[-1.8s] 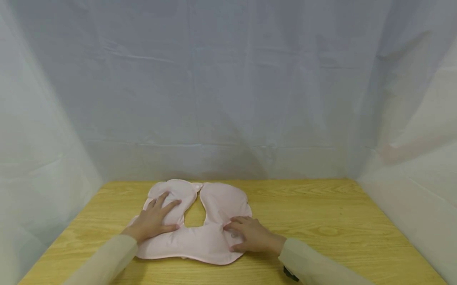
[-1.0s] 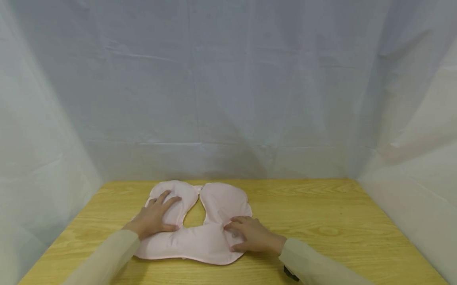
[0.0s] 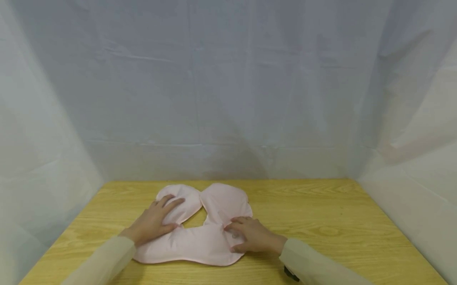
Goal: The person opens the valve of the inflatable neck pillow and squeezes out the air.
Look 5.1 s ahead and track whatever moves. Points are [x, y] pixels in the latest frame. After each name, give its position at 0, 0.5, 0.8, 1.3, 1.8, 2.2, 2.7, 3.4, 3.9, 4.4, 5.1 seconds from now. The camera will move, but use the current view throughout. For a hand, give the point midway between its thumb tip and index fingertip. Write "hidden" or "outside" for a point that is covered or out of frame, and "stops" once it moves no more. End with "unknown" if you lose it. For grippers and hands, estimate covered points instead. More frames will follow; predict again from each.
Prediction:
left hand: [178, 210] [179, 212] [180, 211] [181, 214] [182, 214] [181, 217] [181, 222] [183, 222] [184, 220] stops

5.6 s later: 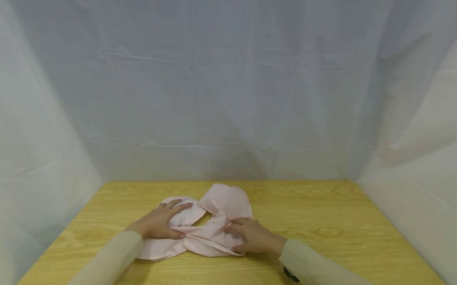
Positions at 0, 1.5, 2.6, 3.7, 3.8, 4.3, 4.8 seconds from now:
left hand: [185, 217] [187, 222] [188, 222] [171, 230] [171, 231] [173, 228] [176, 223]

